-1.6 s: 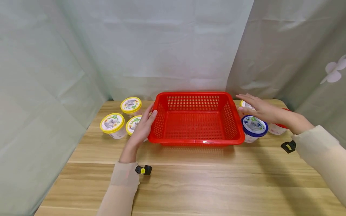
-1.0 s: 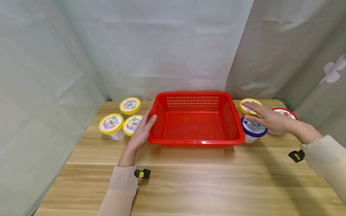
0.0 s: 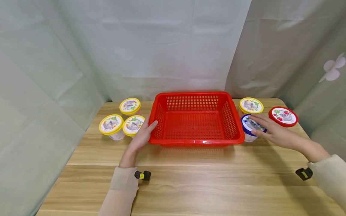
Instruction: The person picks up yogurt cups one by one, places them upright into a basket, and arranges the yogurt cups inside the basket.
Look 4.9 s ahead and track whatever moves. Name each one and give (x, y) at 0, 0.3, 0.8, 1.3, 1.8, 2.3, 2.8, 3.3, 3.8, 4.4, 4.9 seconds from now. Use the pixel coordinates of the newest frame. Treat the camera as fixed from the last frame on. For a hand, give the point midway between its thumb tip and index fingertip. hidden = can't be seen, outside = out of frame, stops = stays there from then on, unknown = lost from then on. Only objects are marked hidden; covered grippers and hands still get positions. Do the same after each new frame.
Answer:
yogurt cup with blue lid: (252, 128) (252, 128) (252, 128) (253, 128) (253, 128) (254, 127) (256, 126) (261, 118) (258, 112) (249, 105) (235, 101)
right hand: (245, 126) (245, 126) (244, 128) (245, 129) (244, 130) (245, 128) (248, 127) (254, 118) (252, 112) (242, 105) (227, 101)

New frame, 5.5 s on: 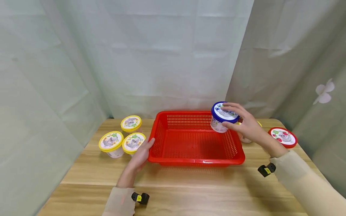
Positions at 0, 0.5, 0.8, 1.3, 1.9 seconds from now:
yogurt cup with blue lid: (224, 116) (218, 116) (215, 116) (208, 117) hidden
right hand: (216, 117) (210, 116) (207, 117) (200, 116) unknown

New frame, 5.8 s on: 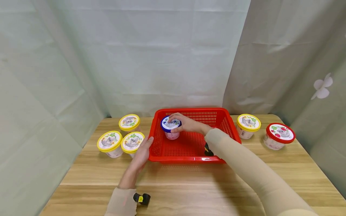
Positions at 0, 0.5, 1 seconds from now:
right hand: (163, 128) (165, 124) (178, 115)

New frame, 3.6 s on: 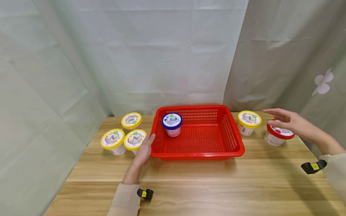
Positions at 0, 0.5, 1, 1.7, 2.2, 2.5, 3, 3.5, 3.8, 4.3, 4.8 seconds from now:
yogurt cup with red lid: (279, 133) (279, 133) (279, 133) (279, 132) (279, 132) (279, 132) (280, 132) (284, 129) (285, 127) (283, 121) (278, 116)
right hand: (263, 117) (272, 121) (277, 125) (277, 129) (275, 132) (274, 132) (274, 131) (279, 127) (280, 125) (279, 120) (275, 116)

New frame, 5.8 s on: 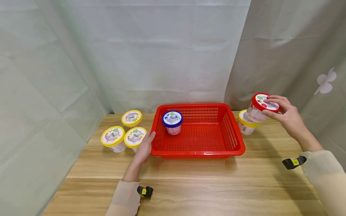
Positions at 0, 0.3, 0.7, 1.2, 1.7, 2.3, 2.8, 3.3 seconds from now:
yogurt cup with red lid: (263, 107) (255, 105) (251, 103) (243, 101) (231, 102) (221, 102) (210, 106) (196, 111)
right hand: (260, 106) (251, 104) (247, 101) (239, 99) (226, 101) (216, 102) (204, 105) (190, 112)

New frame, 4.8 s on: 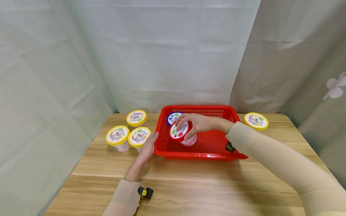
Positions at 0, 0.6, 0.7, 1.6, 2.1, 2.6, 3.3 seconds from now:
yogurt cup with red lid: (183, 133) (181, 139) (180, 139) (179, 139) (175, 140) stops
right hand: (175, 136) (173, 143) (172, 143) (174, 143) (171, 145) (171, 144) (186, 130)

